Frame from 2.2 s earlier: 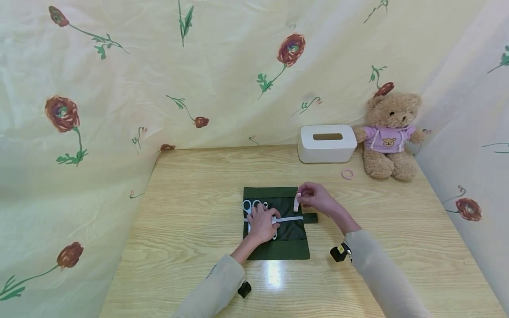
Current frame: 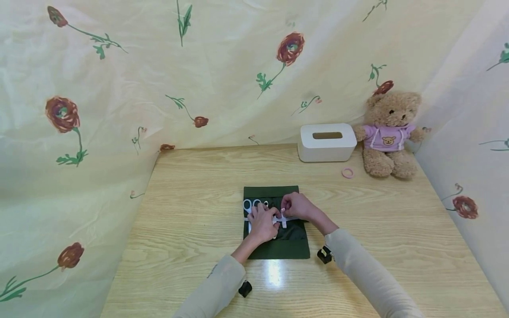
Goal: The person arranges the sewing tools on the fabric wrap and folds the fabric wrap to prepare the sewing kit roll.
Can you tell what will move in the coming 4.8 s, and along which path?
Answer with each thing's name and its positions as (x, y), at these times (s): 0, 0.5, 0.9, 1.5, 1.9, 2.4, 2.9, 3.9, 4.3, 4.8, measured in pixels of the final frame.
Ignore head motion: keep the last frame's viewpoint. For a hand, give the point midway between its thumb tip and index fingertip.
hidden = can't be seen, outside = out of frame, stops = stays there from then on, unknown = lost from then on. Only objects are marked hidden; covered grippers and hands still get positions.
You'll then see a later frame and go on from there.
left hand: (288, 221) (288, 221) (287, 220) (289, 199) (289, 197) (280, 197) (267, 202) (259, 218) (259, 224) (264, 236)
right hand: (291, 212) (292, 213) (296, 214) (286, 254) (280, 267) (290, 267) (303, 258) (318, 239) (320, 236) (320, 241)

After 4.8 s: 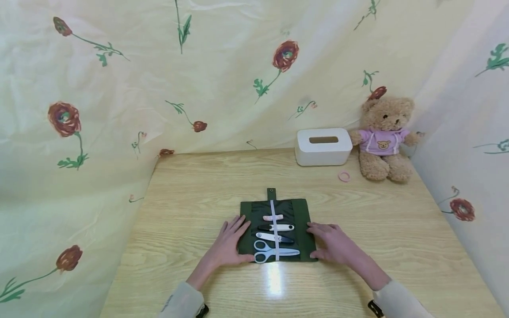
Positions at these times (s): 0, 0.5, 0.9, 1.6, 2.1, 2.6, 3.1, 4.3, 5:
dark green fabric tool wrap: (277, 230) (277, 230) (277, 228) (276, 224) (275, 222) (275, 221) (275, 221) (274, 215) (275, 211)
left hand: (261, 239) (261, 246) (262, 246) (257, 243) (255, 228) (277, 240) (274, 240) (271, 222) (268, 207)
right hand: (317, 243) (316, 248) (317, 249) (319, 243) (317, 230) (316, 227) (294, 238) (298, 222) (300, 206)

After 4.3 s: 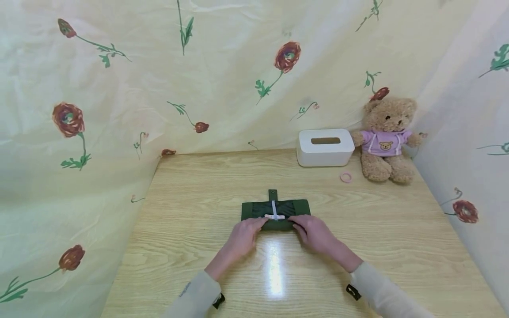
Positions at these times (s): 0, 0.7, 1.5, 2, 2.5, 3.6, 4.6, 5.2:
left hand: (272, 223) (269, 208) (272, 213) (276, 217) (278, 218) (276, 218) (273, 214) (277, 217)
right hand: (299, 222) (301, 207) (302, 203) (304, 204) (291, 191) (284, 198) (284, 208) (284, 215)

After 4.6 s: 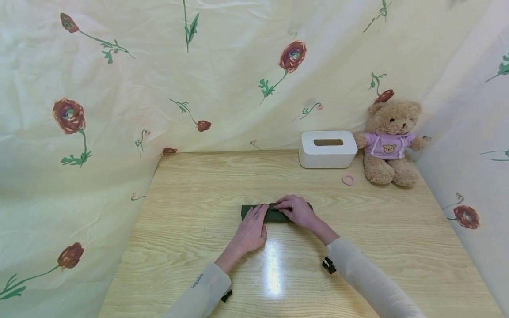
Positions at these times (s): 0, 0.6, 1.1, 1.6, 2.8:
right hand: (286, 209) (285, 217) stops

